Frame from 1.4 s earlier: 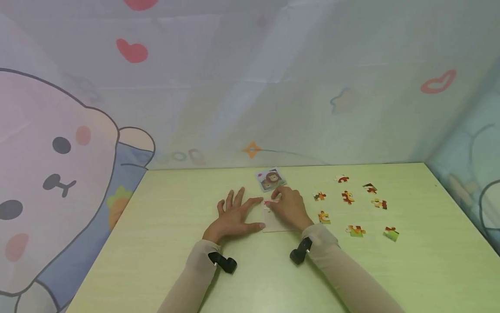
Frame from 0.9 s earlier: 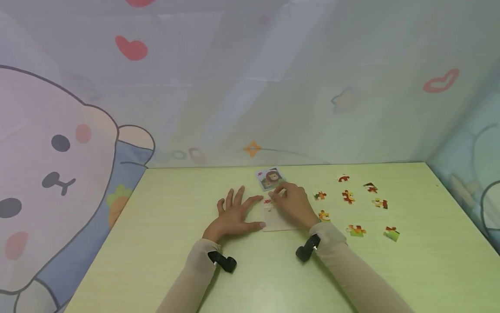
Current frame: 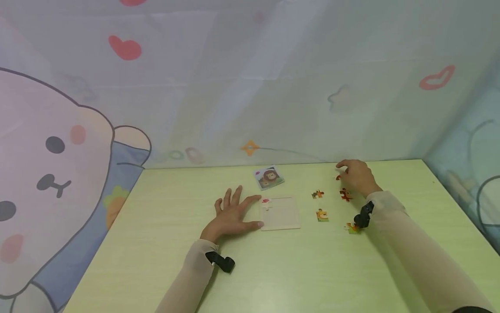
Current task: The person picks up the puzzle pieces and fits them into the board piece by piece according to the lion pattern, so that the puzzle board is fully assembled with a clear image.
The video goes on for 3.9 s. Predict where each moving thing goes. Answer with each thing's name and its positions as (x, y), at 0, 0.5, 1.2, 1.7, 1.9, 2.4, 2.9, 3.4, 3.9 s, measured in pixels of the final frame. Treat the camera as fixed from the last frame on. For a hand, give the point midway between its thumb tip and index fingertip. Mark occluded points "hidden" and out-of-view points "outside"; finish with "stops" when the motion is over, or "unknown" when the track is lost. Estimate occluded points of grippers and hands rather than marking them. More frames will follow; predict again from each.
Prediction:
white puzzle piece with red mane arc: (339, 177) (340, 176) (316, 179) (297, 190) (289, 196) (279, 202) stops
right hand: (330, 170) (335, 173) (314, 175) (297, 186) (290, 191) (280, 195) (277, 197) stops

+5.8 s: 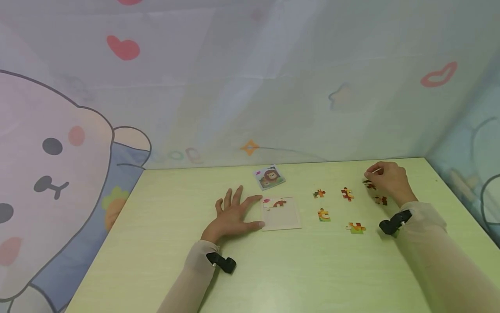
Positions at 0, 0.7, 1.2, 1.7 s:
puzzle piece with dark brown corner: (369, 183) (370, 184) (370, 183) (344, 188)
right hand: (357, 173) (362, 181) (362, 180) (336, 185)

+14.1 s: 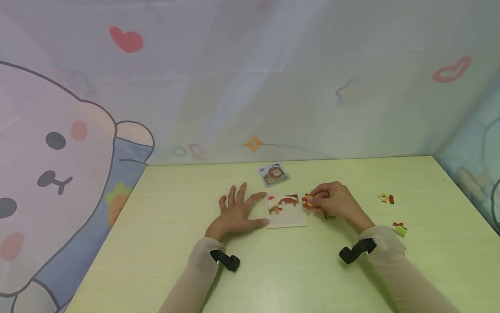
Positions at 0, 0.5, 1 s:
red and yellow lion face puzzle piece: (308, 203) (289, 210) (284, 209)
right hand: (303, 197) (286, 203) (281, 202)

